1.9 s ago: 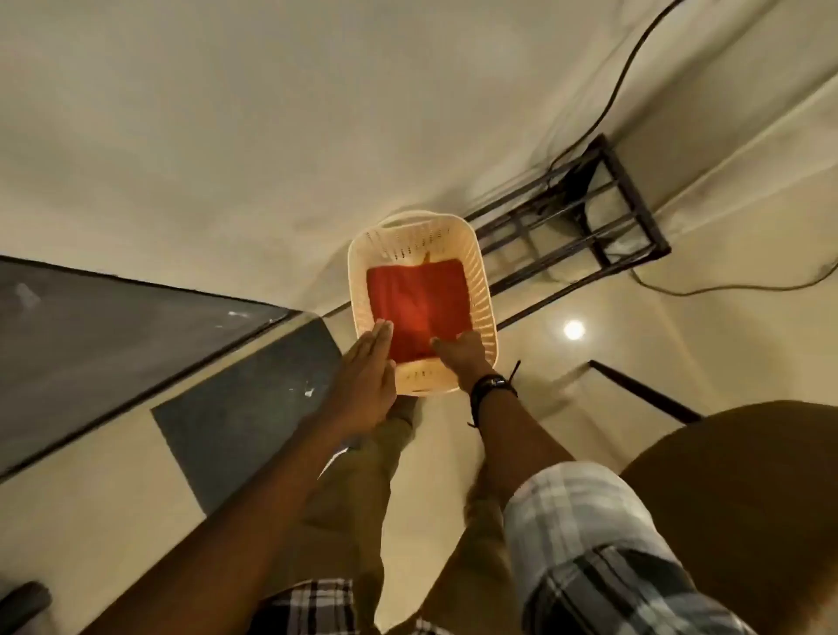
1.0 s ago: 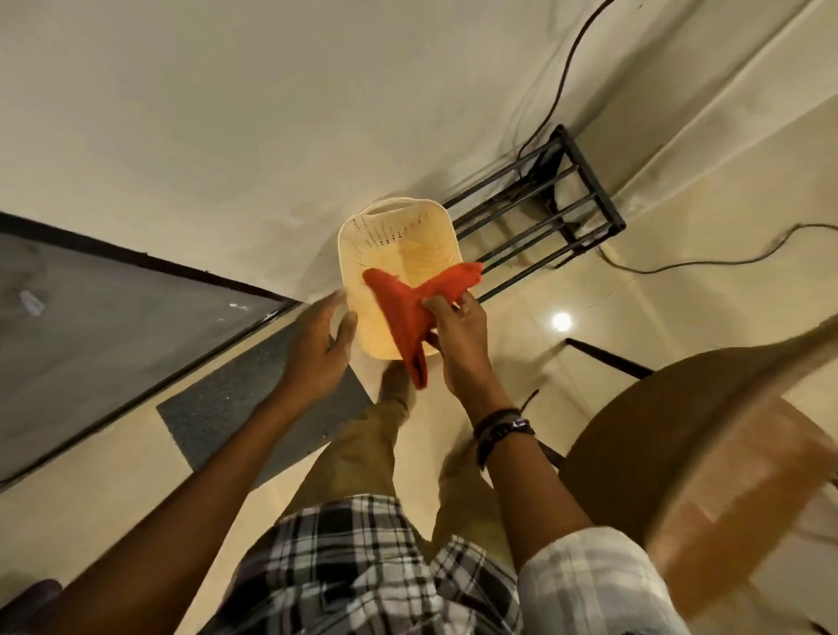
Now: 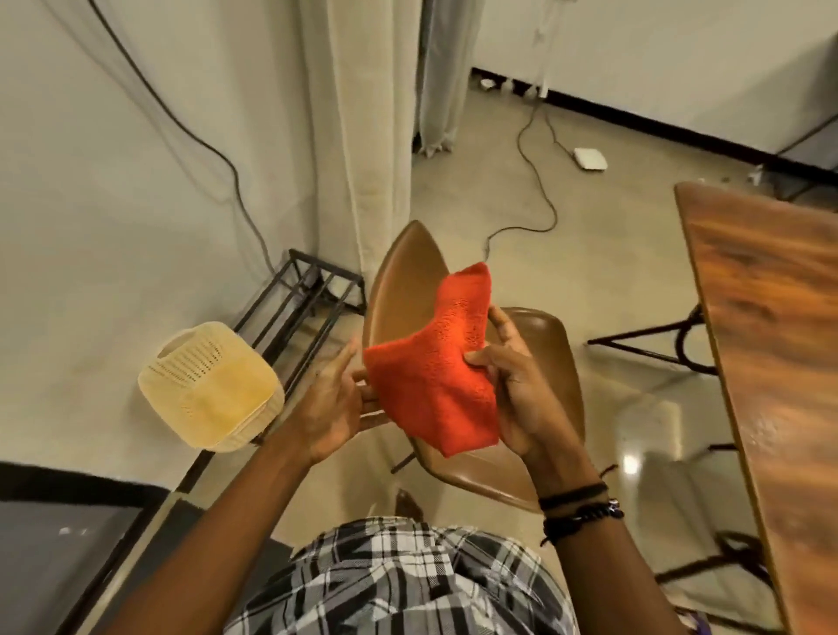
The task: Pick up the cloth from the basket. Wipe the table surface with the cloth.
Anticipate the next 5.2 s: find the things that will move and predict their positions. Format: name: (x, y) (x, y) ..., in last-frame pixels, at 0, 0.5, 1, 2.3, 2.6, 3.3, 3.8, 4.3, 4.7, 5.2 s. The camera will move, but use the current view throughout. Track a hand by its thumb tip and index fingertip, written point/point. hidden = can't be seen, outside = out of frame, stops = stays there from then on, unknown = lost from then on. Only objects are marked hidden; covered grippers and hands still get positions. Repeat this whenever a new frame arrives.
red cloth: (440, 371) (629, 598) outside outside outside outside outside outside outside outside
left hand: (359, 338)/(400, 369) (523, 453)/(524, 444) (706, 623)/(729, 560) outside outside outside outside outside outside outside
right hand: (462, 362)/(470, 301) (648, 579)/(729, 508) outside outside outside outside outside outside outside outside

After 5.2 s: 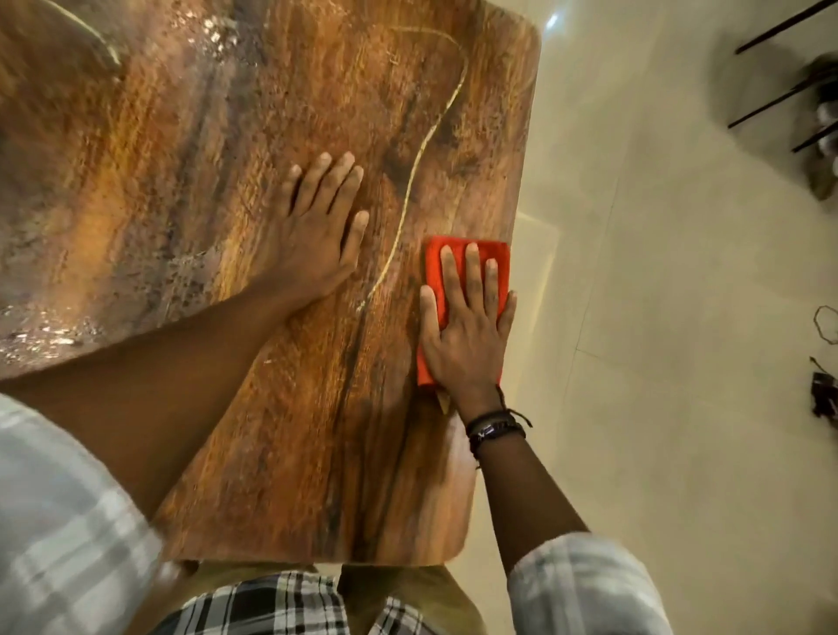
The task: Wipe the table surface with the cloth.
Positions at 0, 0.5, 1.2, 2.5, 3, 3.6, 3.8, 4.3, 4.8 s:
red cloth: (465, 312) (472, 179) (429, 217) (510, 60) (434, 148) (433, 24) (508, 48) (462, 272) (482, 144)
left hand: (358, 212)/(348, 169) (349, 213)/(352, 171) (342, 206)/(349, 165) (358, 162)/(355, 121) (355, 163)/(352, 122) (356, 162)/(351, 121) (356, 159)/(352, 123) (357, 163)/(358, 126) (357, 164)/(359, 129)
right hand: (429, 295)/(456, 254) (439, 166)/(458, 127) (399, 204)/(410, 163) (490, 34)/(509, 0) (401, 130)/(407, 89) outside (491, 18)/outside (430, 264)/(442, 219) (453, 130)/(472, 93)

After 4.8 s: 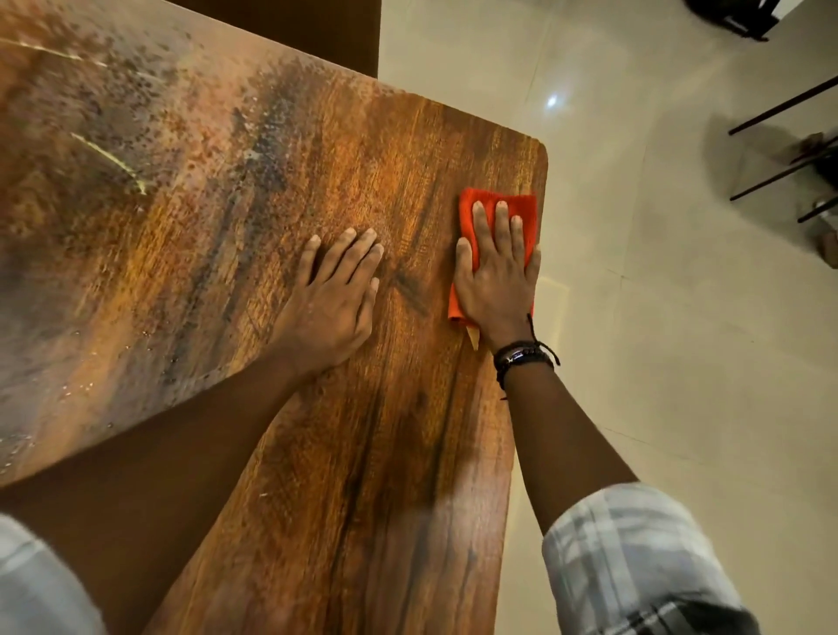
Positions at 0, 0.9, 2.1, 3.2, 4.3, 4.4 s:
red cloth: (495, 257) (511, 315) (457, 595) (372, 468) (329, 603) outside
left hand: (371, 284)/(374, 246) (373, 289)/(376, 249) (233, 540)/(235, 481) (238, 533)/(238, 478) (225, 539)/(236, 479) (225, 539)/(236, 479)
right hand: (466, 245)/(484, 209) (485, 300)/(506, 260) (425, 582)/(449, 519) (322, 454)/(345, 400) (267, 609)/(297, 538) outside/(275, 598)

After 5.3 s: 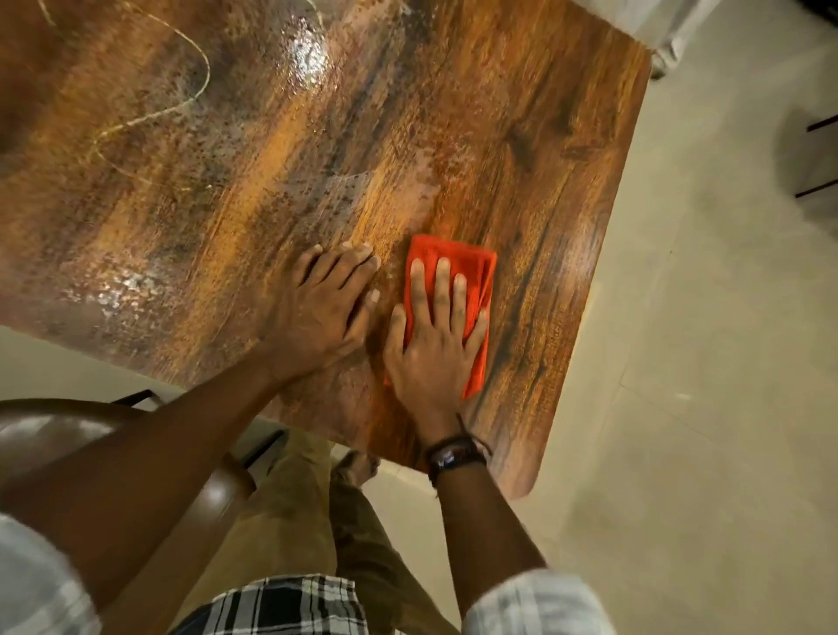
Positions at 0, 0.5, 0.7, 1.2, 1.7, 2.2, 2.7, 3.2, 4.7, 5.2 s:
red cloth: (443, 317) (482, 198) (491, 161) (436, 285) (486, 188) (514, 131) (524, 10) (501, 28) (433, 226) (461, 131)
left hand: (371, 290)/(369, 258) (401, 161)/(400, 131) (398, 163)/(400, 132) (397, 164)/(400, 129) (404, 145)/(398, 131) (414, 128)/(406, 96) (412, 127)/(407, 96) (410, 125)/(406, 92) (401, 130)/(408, 99) (399, 119)/(410, 99)
right hand: (402, 313)/(426, 269) (447, 176)/(475, 144) (462, 137)/(483, 107) (400, 277)/(417, 236) (453, 174)/(477, 139) (486, 107)/(512, 78) outside (474, 5)/outside (396, 216)/(418, 176) (432, 106)/(456, 78)

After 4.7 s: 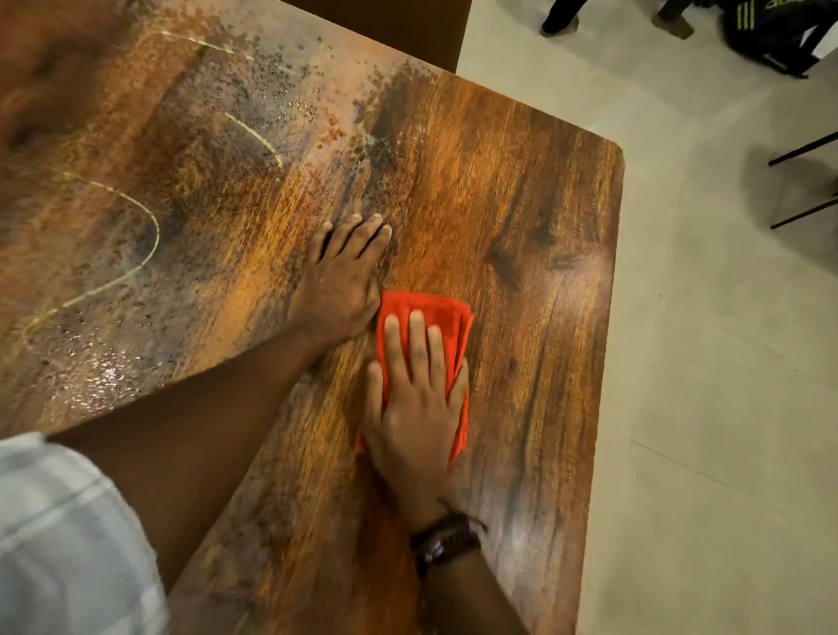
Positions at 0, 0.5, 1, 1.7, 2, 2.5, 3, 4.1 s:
red cloth: (418, 376) (439, 258) (393, 386) (397, 364) (316, 538) (418, 611) (303, 465) (378, 253)
left hand: (374, 272)/(379, 231) (370, 260)/(381, 231) (334, 295)/(336, 266) (267, 439)/(272, 382) (261, 436)/(272, 384) (258, 437)/(270, 384) (228, 416)/(251, 369) (293, 224)/(297, 186)
right hand: (376, 369)/(397, 321) (405, 237)/(428, 204) (355, 373)/(382, 327) (356, 348)/(387, 307) (262, 532)/(299, 470) (371, 596)/(419, 542) (263, 449)/(296, 394) (344, 237)/(373, 198)

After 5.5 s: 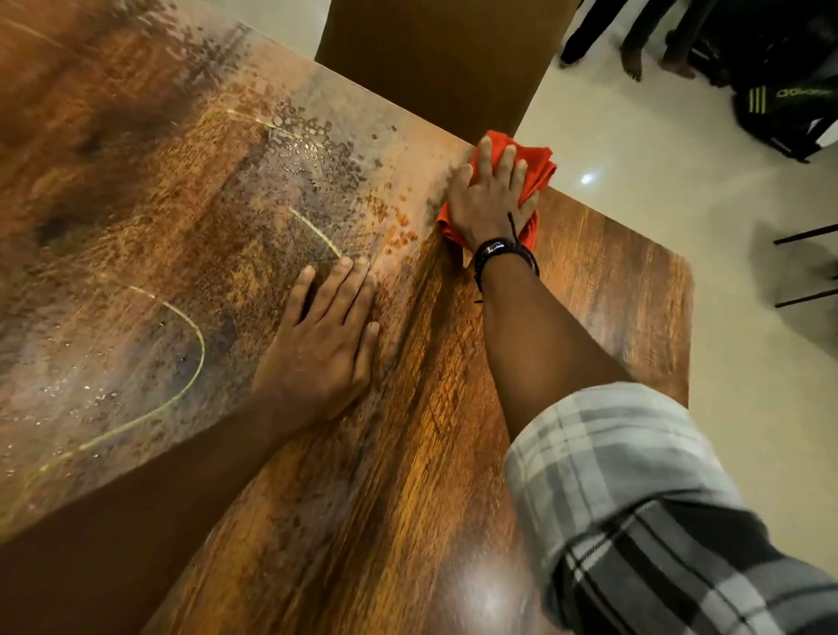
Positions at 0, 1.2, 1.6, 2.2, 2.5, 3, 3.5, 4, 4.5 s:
red cloth: (496, 195) (445, 281) (434, 291) (409, 394) (422, 298) (308, 544) (398, 338) outside (302, 485)
left hand: (374, 326)/(364, 275) (353, 329)/(356, 271) (343, 320)/(339, 266) (341, 316)/(343, 268) (336, 318)/(345, 277) (202, 482)/(232, 410) (204, 482)/(237, 410) (202, 483)/(237, 412) (197, 489)/(237, 417)
right hand: (467, 168)/(491, 140) (402, 268)/(421, 224) (394, 273)/(412, 228) (363, 386)/(381, 329) (379, 275)/(405, 237) (257, 523)/(305, 458) (358, 309)/(394, 271) outside/(240, 564) (251, 462)/(304, 413)

